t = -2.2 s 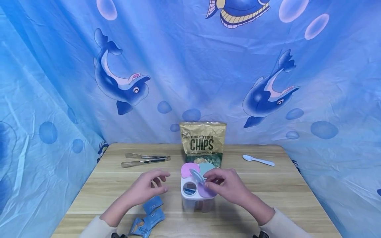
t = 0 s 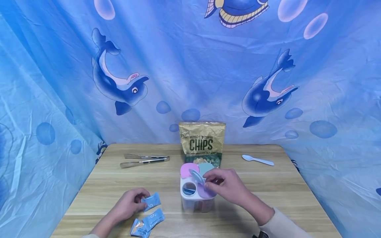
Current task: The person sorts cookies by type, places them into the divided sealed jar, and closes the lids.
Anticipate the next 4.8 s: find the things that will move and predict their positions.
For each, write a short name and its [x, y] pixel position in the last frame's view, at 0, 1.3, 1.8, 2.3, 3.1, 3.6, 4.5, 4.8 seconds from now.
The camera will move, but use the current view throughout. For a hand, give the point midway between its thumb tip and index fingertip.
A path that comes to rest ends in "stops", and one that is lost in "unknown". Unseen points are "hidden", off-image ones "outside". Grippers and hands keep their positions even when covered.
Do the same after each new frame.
small blue cookie packet: [151, 202] [180, 180] [189, 184] [190, 188] stops
left hand: [144, 203] [171, 178] [182, 182] [187, 187] [188, 191] [189, 196] [159, 200] [153, 214]

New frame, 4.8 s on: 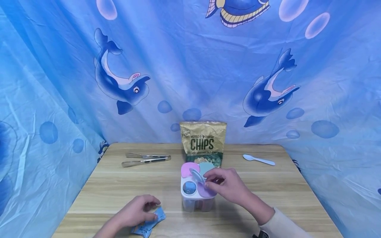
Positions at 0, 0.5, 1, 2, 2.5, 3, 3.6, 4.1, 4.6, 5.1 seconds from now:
small blue cookie packet: [157, 216] [156, 216] [155, 213] [154, 200] [169, 182] [186, 184] [189, 187] stops
left hand: [154, 213] [154, 219] [152, 215] [152, 197] [162, 185] [178, 185] [186, 190] [189, 194] [189, 196] [175, 191]

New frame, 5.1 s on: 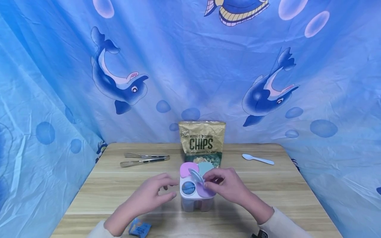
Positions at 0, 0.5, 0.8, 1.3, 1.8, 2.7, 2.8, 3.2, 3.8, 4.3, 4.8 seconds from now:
small blue cookie packet: [140, 229] [140, 229] [140, 229] [141, 229] [139, 227] [158, 195] [161, 191] [177, 185] [187, 188] [189, 189] [190, 187]
left hand: [174, 191] [145, 206] [138, 217] [138, 225] [137, 226] [153, 195] [157, 191] [171, 181] [183, 187] [188, 193] [188, 199]

